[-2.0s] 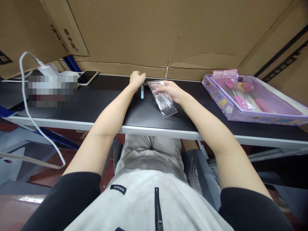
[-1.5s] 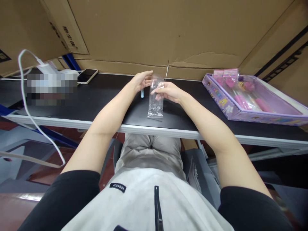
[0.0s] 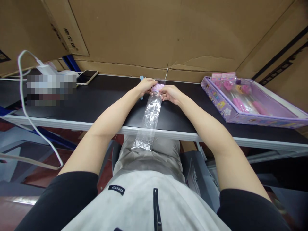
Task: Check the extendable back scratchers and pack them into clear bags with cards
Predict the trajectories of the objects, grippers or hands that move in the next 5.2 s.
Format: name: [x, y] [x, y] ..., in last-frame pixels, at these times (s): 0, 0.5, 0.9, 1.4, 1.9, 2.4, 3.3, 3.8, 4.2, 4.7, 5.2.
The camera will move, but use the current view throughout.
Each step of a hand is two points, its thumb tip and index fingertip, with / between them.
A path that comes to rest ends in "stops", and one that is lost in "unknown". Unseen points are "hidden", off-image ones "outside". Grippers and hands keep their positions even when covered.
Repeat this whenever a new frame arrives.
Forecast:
clear plastic bag: [151, 117] [152, 117] [144, 111] [146, 109] [146, 110] [144, 108] [147, 105] [150, 102] [151, 101] [152, 100] [154, 96]
small pink card: [158, 89] [157, 90] [162, 85] [164, 85] [164, 86] [163, 85] [178, 75] [196, 90] [195, 90] [197, 90] [199, 91]
left hand: [157, 83]/[156, 84] [158, 84]/[156, 85] [164, 87]/[160, 88] [163, 90]/[162, 89] [164, 91]/[162, 89] [159, 89]/[159, 88] [152, 87]/[153, 86] [153, 85]/[152, 83] [152, 83]/[152, 81] [151, 81]/[150, 79] [151, 71]/[149, 75]
right hand: [156, 92]/[159, 89] [157, 89]/[162, 86] [162, 87]/[165, 85] [165, 86]/[167, 83] [165, 86]/[169, 84] [163, 84]/[168, 84] [181, 80]/[181, 81] [196, 88]/[201, 86] [191, 92]/[191, 88] [189, 90]/[194, 85] [154, 86]/[160, 88]

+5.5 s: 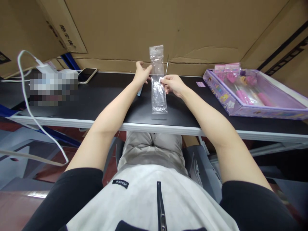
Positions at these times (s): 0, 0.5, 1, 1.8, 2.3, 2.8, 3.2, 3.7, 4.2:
blue back scratcher: [141, 90] [141, 90] [141, 90] [141, 90] [141, 90] [141, 90] [144, 81] [116, 79] [116, 78]
clear plastic bag: [158, 82] [163, 69] [107, 66] [94, 81] [94, 81] [94, 80] [91, 84] stops
left hand: [153, 67]/[148, 63] [165, 92]/[167, 71] [112, 75]/[104, 66] [97, 86]/[90, 83] [98, 88]/[90, 83] [122, 91]/[114, 81] [147, 87]/[147, 83] [126, 92]/[120, 84] [125, 89]/[118, 82]
right hand: [154, 80]/[161, 82] [158, 70]/[162, 74] [159, 82]/[160, 83] [159, 86]/[158, 87] [159, 87]/[158, 87] [159, 87]/[158, 88] stops

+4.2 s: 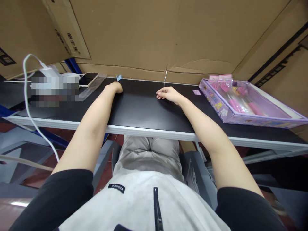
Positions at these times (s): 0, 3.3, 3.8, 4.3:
left hand: [124, 94]/[119, 86] [119, 92]/[115, 86] [120, 94]/[116, 86] [137, 83]/[143, 76]

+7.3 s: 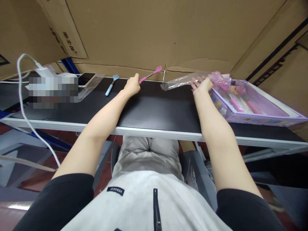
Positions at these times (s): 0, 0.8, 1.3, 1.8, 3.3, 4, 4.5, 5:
pink back scratcher: [149, 76] [145, 80] [132, 81] [120, 82] [117, 81] [114, 85] stops
clear plastic bag: [193, 80] [159, 96] [159, 96] [159, 96] [157, 97] [155, 100] [150, 104] [148, 106]
small pink card: [221, 78] [167, 84] [166, 83] [166, 83] [164, 83] [160, 84] [152, 87] [148, 89]
left hand: [142, 82]/[142, 78] [142, 89]/[144, 86] unknown
right hand: [206, 77]/[201, 74] [164, 96]/[163, 92] [163, 95]/[163, 92] [162, 95]/[163, 93] [163, 96]/[162, 92] [160, 97]/[159, 93] [154, 102]/[151, 97] [150, 108]/[147, 101]

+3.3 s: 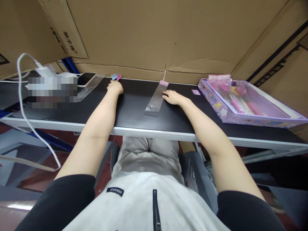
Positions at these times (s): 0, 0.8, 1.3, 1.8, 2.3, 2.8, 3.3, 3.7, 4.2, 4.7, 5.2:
clear plastic bag: [157, 98] [155, 100] [150, 104] [148, 106] [150, 111] [140, 112] [142, 110] [143, 110] [140, 108] [142, 104] [140, 107]
small pink card: [164, 83] [160, 84] [152, 87] [148, 90] [152, 87] [157, 89] stops
left hand: [124, 93]/[114, 82] [132, 89]/[133, 82] [147, 92]/[150, 89] unknown
right hand: [163, 96]/[162, 92] [160, 97]/[159, 93] [154, 102]/[151, 97] [150, 108]/[147, 101] [153, 94]/[151, 86] [159, 88]/[162, 89] [162, 87]/[163, 87] [163, 86]/[166, 86] [161, 87]/[164, 87] stops

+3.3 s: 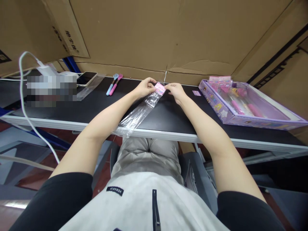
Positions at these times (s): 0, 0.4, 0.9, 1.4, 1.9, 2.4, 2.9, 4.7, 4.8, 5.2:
clear plastic bag: [142, 110] [143, 110] [141, 108] [142, 105] [140, 107] [140, 106] [138, 109] [138, 105] stops
small pink card: [160, 89] [161, 88] [160, 87] [161, 86] [159, 88] [156, 88] [158, 88] [195, 93] stops
left hand: [157, 91]/[155, 84] [159, 90]/[156, 82] [159, 88]/[156, 80] [157, 87]/[155, 80] [156, 89]/[153, 82] [152, 90]/[150, 83] [153, 90]/[153, 85] [145, 90]/[145, 83] stops
right hand: [162, 88]/[164, 88] [163, 87]/[167, 87] [162, 87]/[165, 88] [162, 88]/[165, 88] [161, 87]/[164, 88] [158, 90]/[161, 91] [160, 88]/[161, 89] [195, 93]/[199, 90] stops

